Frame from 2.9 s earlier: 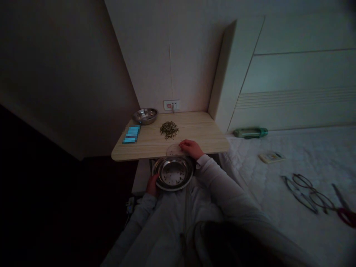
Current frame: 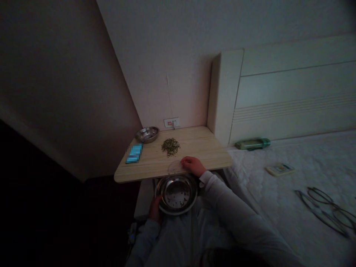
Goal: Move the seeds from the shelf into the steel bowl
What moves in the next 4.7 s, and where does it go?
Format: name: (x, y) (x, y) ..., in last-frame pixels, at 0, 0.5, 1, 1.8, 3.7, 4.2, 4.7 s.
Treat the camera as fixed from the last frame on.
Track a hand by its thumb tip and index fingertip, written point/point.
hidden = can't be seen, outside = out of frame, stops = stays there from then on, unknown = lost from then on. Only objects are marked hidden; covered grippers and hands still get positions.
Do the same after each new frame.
clear plastic lid: (176, 168) (175, 167) (176, 168) (176, 168) (175, 168) (174, 168) (181, 161)
right hand: (182, 163)/(180, 164) (182, 163)/(180, 163) (181, 164)/(180, 164) (182, 164)/(180, 164) (181, 164)/(179, 164) (180, 164)/(179, 164) (187, 157)/(186, 159)

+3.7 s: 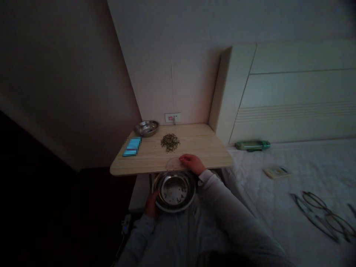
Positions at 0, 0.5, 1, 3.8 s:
clear plastic lid: (174, 165) (173, 165) (181, 159) (179, 161)
right hand: (180, 161)/(179, 161) (180, 161)/(178, 161) (187, 155)/(186, 156) (185, 157)/(184, 159)

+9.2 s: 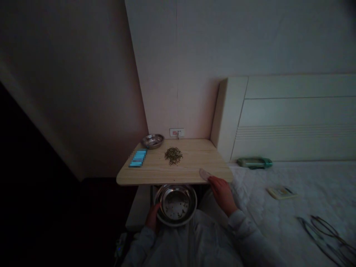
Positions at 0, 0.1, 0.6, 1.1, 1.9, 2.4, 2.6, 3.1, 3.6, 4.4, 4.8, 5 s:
clear plastic lid: (205, 174) (205, 175) (189, 169) (184, 172) (185, 170) (185, 170) (185, 170) (185, 171) (181, 176) (180, 172) stops
right hand: (212, 185)/(208, 180) (212, 181)/(208, 176) (196, 169)/(195, 169) (191, 168)/(190, 170) (191, 167)/(191, 169) (192, 168)/(191, 169) (192, 168)/(191, 169) (192, 168)/(191, 169) (187, 174)/(185, 174) (185, 171)/(183, 171) (188, 172)/(186, 172) (188, 172)/(187, 172)

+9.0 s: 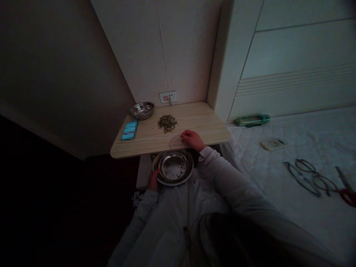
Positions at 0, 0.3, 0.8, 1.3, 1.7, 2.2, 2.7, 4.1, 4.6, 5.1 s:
clear plastic lid: (176, 142) (176, 142) (176, 142) (172, 142) (168, 140) (184, 129) (186, 123) (175, 132) (192, 125) (191, 132)
right hand: (182, 137)/(181, 139) (182, 137)/(182, 140) (182, 137)/(181, 140) (177, 141)/(175, 139) (174, 142)/(174, 140) (190, 130)/(190, 130) (191, 122)/(191, 122) (181, 133)/(181, 132) (198, 126)/(197, 125) (198, 131)/(197, 131)

